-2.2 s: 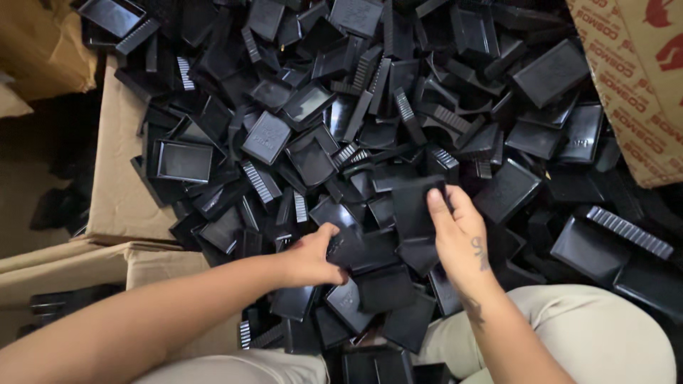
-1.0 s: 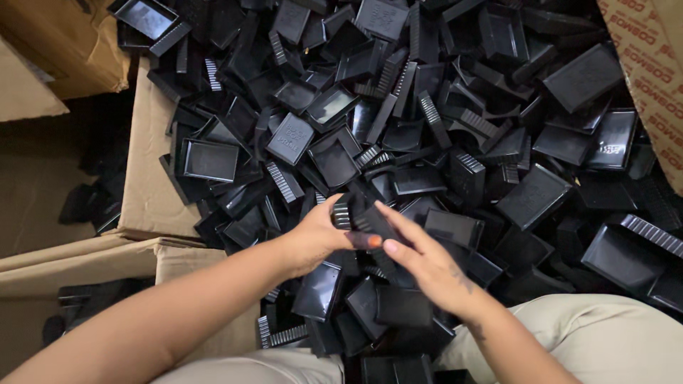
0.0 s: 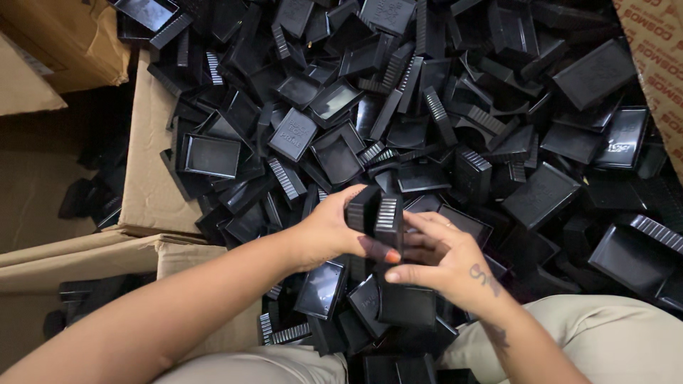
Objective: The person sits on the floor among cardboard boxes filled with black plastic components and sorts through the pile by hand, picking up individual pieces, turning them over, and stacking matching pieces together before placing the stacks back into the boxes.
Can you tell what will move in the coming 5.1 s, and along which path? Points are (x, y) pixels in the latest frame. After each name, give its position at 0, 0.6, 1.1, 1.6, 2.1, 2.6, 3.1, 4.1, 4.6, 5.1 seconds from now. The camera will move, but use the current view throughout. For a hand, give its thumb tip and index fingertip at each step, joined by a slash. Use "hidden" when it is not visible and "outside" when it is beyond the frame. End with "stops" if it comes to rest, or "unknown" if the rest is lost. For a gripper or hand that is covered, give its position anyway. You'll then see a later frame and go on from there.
black plastic case lid with ribbed edge: (390, 226) (412, 226) hidden hidden hidden hidden hidden hidden hidden hidden
black plastic case base: hidden hidden hidden (357, 247) (359, 230) (357, 225) (383, 213) hidden hidden hidden
black plastic case lid: (407, 304) (407, 304) (407, 304) (398, 222) (385, 224) (381, 232) (386, 230) hidden hidden hidden
glossy black plastic case base: hidden hidden hidden hidden hidden hidden hidden hidden (350, 194) (383, 204)
black plastic case lid with ribbed edge: hidden hidden hidden hidden hidden hidden hidden hidden (408, 215) (375, 264)
left hand: (382, 259)/(389, 211) (380, 231)/(379, 190) (79, 141)/(67, 105) (381, 247)/(365, 231) (379, 255)/(371, 214) (376, 250)/(377, 218) (368, 237)/(360, 222) (321, 234)/(330, 222) (326, 191)/(328, 166) (341, 204)/(354, 174)
right hand: (394, 277)/(396, 215) (401, 256)/(413, 204) (408, 267)/(415, 227) (397, 251)/(399, 227) (381, 276)/(387, 211) (387, 273)/(391, 206) (394, 248)/(398, 235) (377, 324)/(374, 272) (391, 229)/(403, 208) (400, 269)/(381, 218)

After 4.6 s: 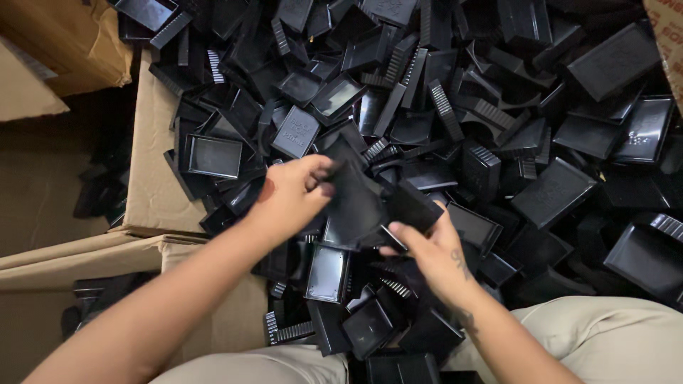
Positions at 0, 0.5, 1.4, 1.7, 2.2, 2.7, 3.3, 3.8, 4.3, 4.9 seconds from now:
glossy black plastic case base: (352, 192) (385, 203) (372, 213) (375, 219) (376, 226) (390, 334) (8, 189) hidden hidden hidden
black plastic case lid with ribbed edge: (411, 213) (375, 265) (400, 226) (399, 232) (393, 239) (398, 339) (6, 175) hidden hidden hidden
embossed black plastic case lid: hidden hidden hidden hidden hidden hidden hidden (357, 237) (379, 227) (371, 237)
left hand: (327, 190)/(329, 164) (341, 203)/(355, 171) (375, 247)/(384, 202) (379, 246)/(389, 207) (379, 245)/(386, 223) (395, 330)/(412, 305) (96, 232)/(73, 177) (294, 273)/(313, 240) (321, 202)/(313, 187) (318, 228)/(333, 196)
right hand: (394, 228)/(406, 206) (399, 271)/(382, 218) (381, 257)/(400, 190) (387, 259)/(409, 189) (386, 259)/(399, 203) (418, 271)/(414, 279) (418, 210)/(422, 199) (377, 262)/(378, 249) (389, 254)/(409, 188) (365, 272)/(397, 216)

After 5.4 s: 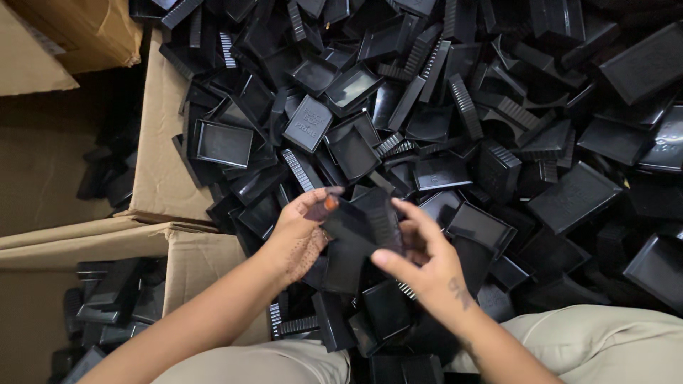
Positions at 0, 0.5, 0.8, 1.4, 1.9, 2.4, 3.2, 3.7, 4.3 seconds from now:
black plastic case base: (347, 224) (349, 210) (361, 213) (363, 225) (321, 196) hidden hidden hidden hidden
embossed black plastic case lid: (381, 224) (379, 233) (382, 232) (378, 232) (329, 198) hidden hidden hidden hidden
glossy black plastic case base: hidden hidden hidden hidden hidden (329, 264) (338, 239) (347, 249) (358, 241)
left hand: (337, 204)/(345, 190) (356, 234)/(361, 197) (360, 246)/(369, 206) (359, 236)/(365, 213) (326, 222)/(326, 178) unknown
right hand: (381, 254)/(395, 205) (374, 263)/(384, 210) (377, 259)/(387, 205) (367, 274)/(387, 217) (357, 308)/(367, 262) (378, 314)/(359, 279) (407, 248)/(427, 196) (417, 234)/(414, 198) (380, 280)/(384, 210)

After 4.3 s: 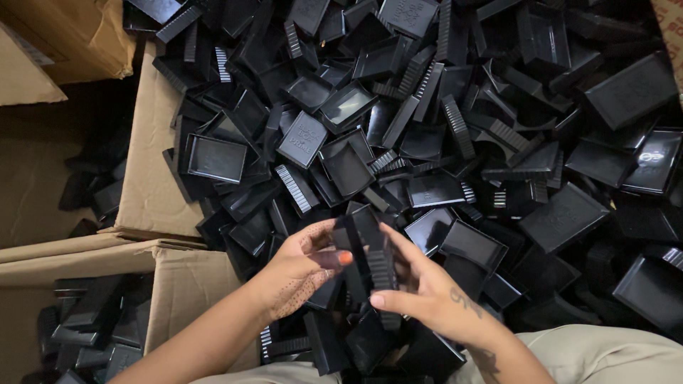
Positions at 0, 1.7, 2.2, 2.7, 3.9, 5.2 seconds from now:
large black plastic case lid with logo: hidden hidden (469, 233) (418, 262) outside (403, 311)
large black plastic case base: hidden hidden hidden hidden (360, 347) (385, 319)
left hand: (346, 262)/(354, 225) (119, 245)/(88, 194) outside/(298, 359) outside/(322, 258) (369, 274)/(405, 269) (421, 349)/(395, 279)
right hand: (376, 302)/(379, 229) (454, 252)/(464, 209) (464, 219)/(465, 215) (436, 231)/(422, 217) outside/(441, 327) outside/(413, 275)

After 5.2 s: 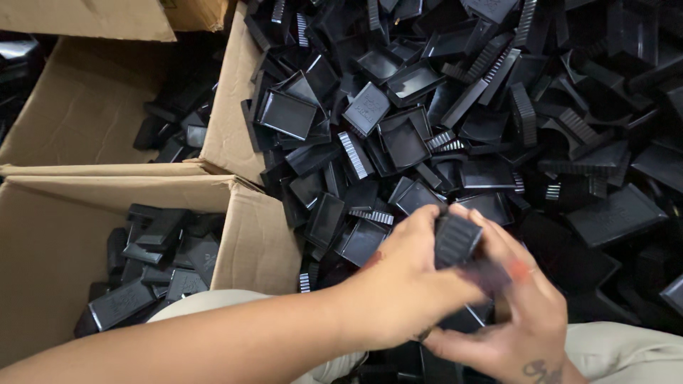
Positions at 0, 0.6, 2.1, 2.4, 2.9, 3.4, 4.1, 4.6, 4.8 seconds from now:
black plastic case base: hidden hidden (410, 227) (394, 194) (414, 209) (432, 234) hidden hidden hidden
black plastic case lid with ribbed edge: hidden hidden (493, 207) (432, 210) (436, 204) (447, 235) hidden hidden hidden
left hand: (479, 279)/(452, 228) (270, 199)/(248, 125) (432, 218)/(414, 187) (424, 197)/(394, 147) (448, 259)/(436, 156) (442, 266)/(445, 161) (264, 215)/(250, 154) (354, 274)/(367, 225) (402, 296)/(409, 184)
right hand: (422, 327)/(478, 219) (438, 241)/(456, 192) (480, 224)/(507, 202) (445, 261)/(443, 199) (426, 270)/(453, 210) (421, 255)/(461, 213) (457, 255)/(478, 214) (503, 239)/(498, 225) (485, 225)/(481, 208)

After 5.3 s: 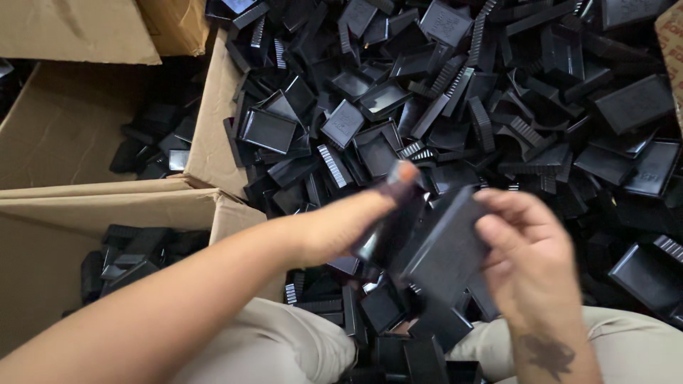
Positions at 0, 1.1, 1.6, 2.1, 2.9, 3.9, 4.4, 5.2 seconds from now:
large black plastic case base: (386, 226) (411, 246) (431, 250) (447, 297) (330, 258) hidden hidden hidden
large black plastic case lid with ribbed edge: (446, 247) (432, 263) (449, 258) (463, 298) (338, 261) hidden hidden hidden
black plastic case half: hidden hidden hidden hidden hidden (380, 218) (354, 210) (375, 217)
left hand: (409, 205)/(422, 208) (429, 195)/(451, 219) (435, 225)/(442, 215) (460, 285)/(465, 249) (297, 293)/(303, 242) (400, 246)/(377, 167) (357, 240)/(361, 176) (392, 241)/(374, 179)
right hand: (486, 222)/(490, 201) (385, 311)/(485, 203) (393, 304)/(502, 196) (432, 345)/(464, 229) (602, 262)/(505, 210) (396, 252)/(396, 221) (428, 243)/(436, 233) (413, 255)/(408, 197)

